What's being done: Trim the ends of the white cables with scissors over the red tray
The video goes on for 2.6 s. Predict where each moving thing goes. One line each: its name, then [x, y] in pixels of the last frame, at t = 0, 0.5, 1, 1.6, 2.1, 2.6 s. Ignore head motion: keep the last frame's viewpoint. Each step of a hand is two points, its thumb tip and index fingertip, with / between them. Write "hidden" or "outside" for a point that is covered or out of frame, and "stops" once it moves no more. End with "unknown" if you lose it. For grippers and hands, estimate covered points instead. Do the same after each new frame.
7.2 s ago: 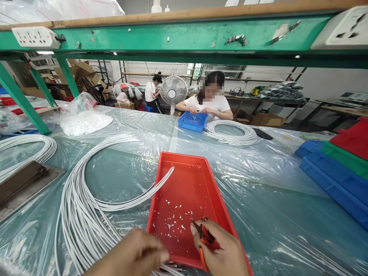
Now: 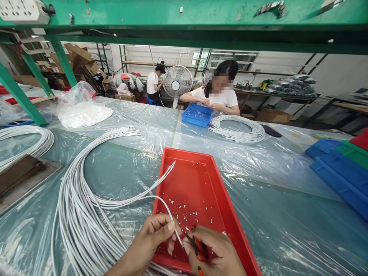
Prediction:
orange-handled scissors: [197, 249] [196, 232] [203, 231] [208, 245] [210, 245] [212, 244]
single white cable: [154, 196] [153, 197] [151, 195] [151, 196] [143, 203] [152, 194]
left hand: [177, 221]/[180, 240] [177, 224]/[183, 239] [175, 218]/[178, 228] [182, 225]/[182, 224] [184, 233]/[185, 233] [179, 217]/[178, 226]
right hand: [189, 246]/[198, 264] [180, 237]/[183, 248] [189, 227]/[187, 225] [190, 239]/[191, 240] unknown

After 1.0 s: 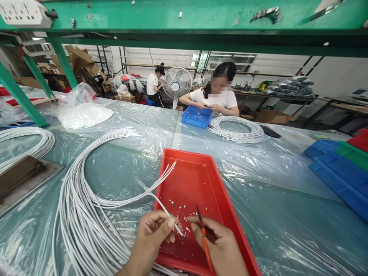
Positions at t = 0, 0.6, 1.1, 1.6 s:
orange-handled scissors: [203, 231] [208, 245] [210, 244] [212, 243]
single white cable: [151, 195] [152, 197] [144, 203] [152, 194]
left hand: [175, 218]/[178, 227] [183, 224]/[182, 224] [184, 232]/[185, 233] [179, 217]/[179, 226]
right hand: [189, 227]/[188, 225] [191, 238]/[192, 239] unknown

